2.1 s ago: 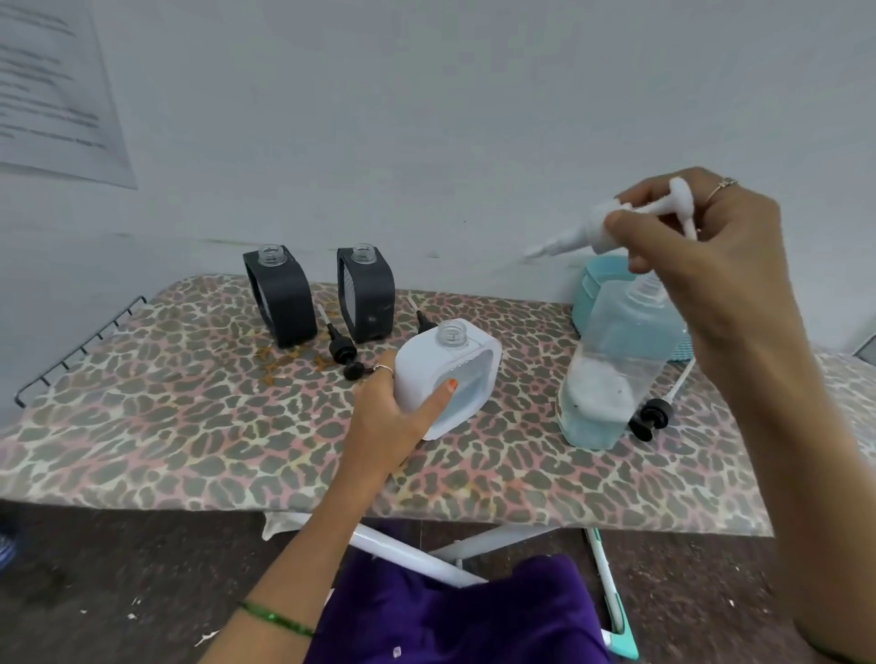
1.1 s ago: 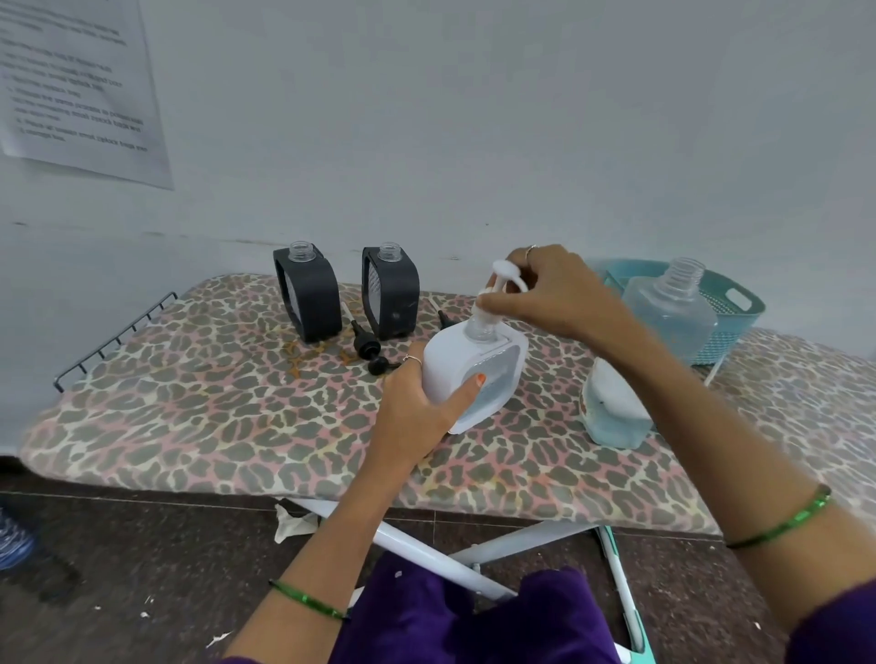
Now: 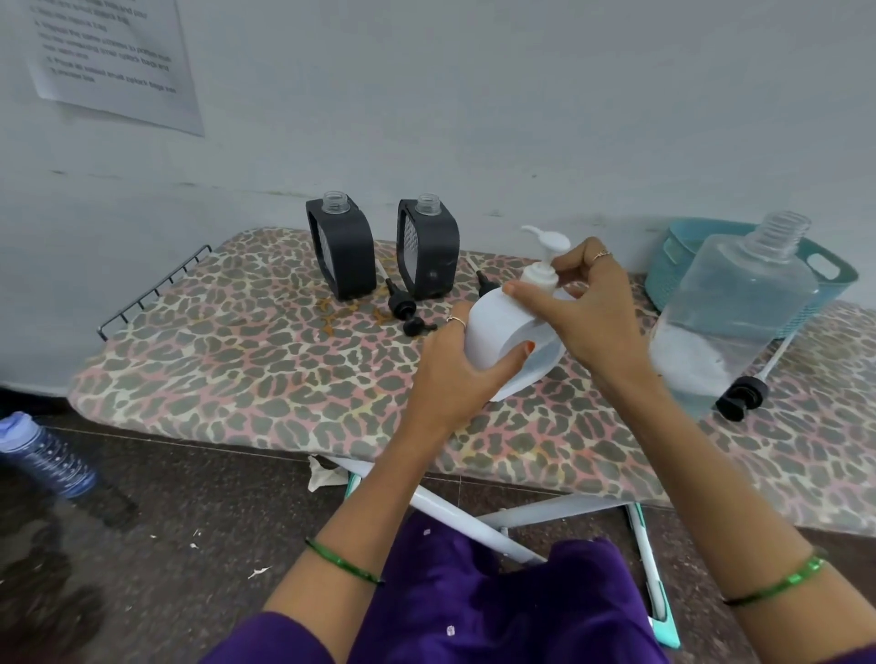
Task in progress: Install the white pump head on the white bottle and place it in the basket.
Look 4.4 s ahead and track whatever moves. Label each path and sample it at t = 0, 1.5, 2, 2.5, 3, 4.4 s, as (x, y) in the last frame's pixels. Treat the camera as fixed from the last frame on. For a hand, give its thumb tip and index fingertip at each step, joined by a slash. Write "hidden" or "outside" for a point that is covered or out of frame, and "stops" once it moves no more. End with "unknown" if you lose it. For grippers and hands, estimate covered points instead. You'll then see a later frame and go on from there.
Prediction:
right hand: (508, 284)/(550, 272) (545, 286)/(554, 236) (539, 282)/(530, 241) (512, 276)/(535, 263) (517, 286)/(540, 270) (522, 324)/(521, 271)

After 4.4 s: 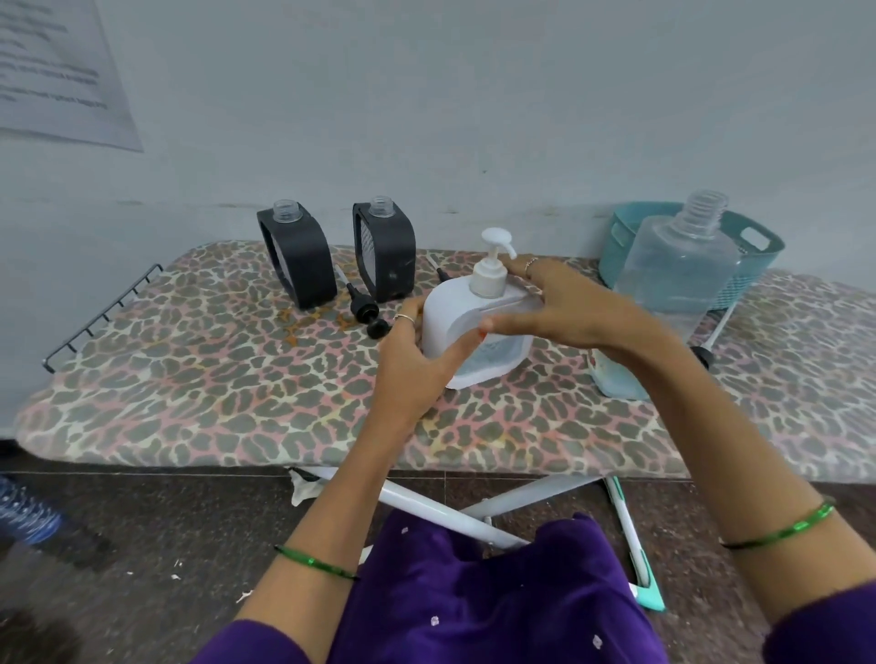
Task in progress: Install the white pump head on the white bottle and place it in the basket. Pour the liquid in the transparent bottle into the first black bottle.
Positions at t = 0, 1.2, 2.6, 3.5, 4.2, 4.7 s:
white pump head: (490, 268) outside (746, 205) stops
white dispenser bottle: (478, 330) (806, 95) (713, 240) (727, 237) stops
large transparent bottle: (668, 298) (668, 298) (668, 298) (654, 303) (578, 304) (582, 309)
left hand: (486, 327)/(445, 295) (480, 355)/(471, 338) (481, 361)/(474, 341) (480, 356)/(474, 341) (463, 328)/(457, 301) (433, 250)/(363, 208)
right hand: (478, 317)/(473, 266) (808, 68)/outside (722, 229)/(770, 222) (610, 305)/(657, 258) (538, 311)/(571, 264) (543, 321)/(580, 268)

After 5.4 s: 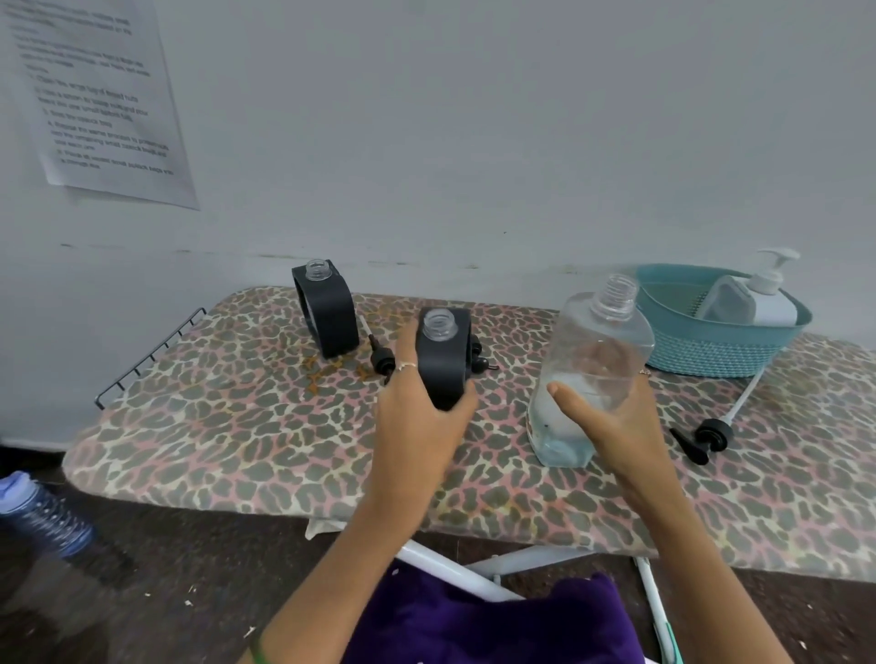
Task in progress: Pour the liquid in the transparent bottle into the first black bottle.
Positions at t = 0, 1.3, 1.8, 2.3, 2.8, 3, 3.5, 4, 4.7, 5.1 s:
large transparent bottle: (590, 374) (575, 346) (587, 339) (593, 331) (595, 327) stops
black dispenser bottle: (443, 357) (461, 395) stops
left hand: (474, 381)/(419, 314) (482, 433)/(430, 361) stops
right hand: (548, 388)/(571, 346) (550, 400)/(552, 296) (554, 396)/(548, 290) (563, 390)/(545, 284) (564, 389)/(543, 280) stops

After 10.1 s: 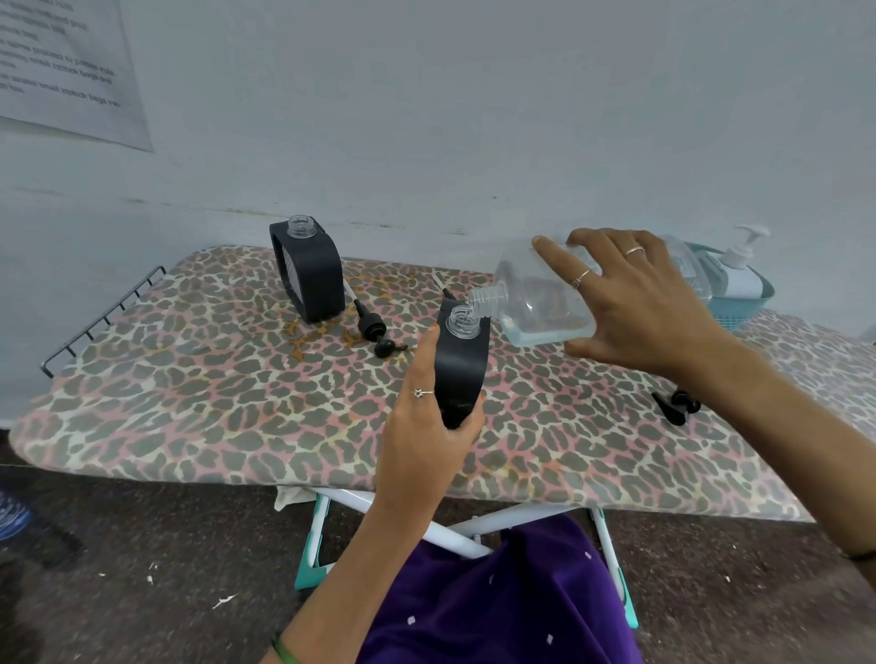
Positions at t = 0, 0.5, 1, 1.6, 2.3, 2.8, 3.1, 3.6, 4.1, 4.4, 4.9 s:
black dispenser bottle: (461, 361) (461, 360) (461, 361) (457, 360) (449, 355) stops
left hand: (483, 402)/(434, 327) (481, 403)/(434, 329) (476, 402)/(432, 323) (471, 389)/(426, 311) (464, 372)/(421, 311) (458, 371)/(421, 313) (458, 370)/(423, 310) (454, 369)/(416, 309) stops

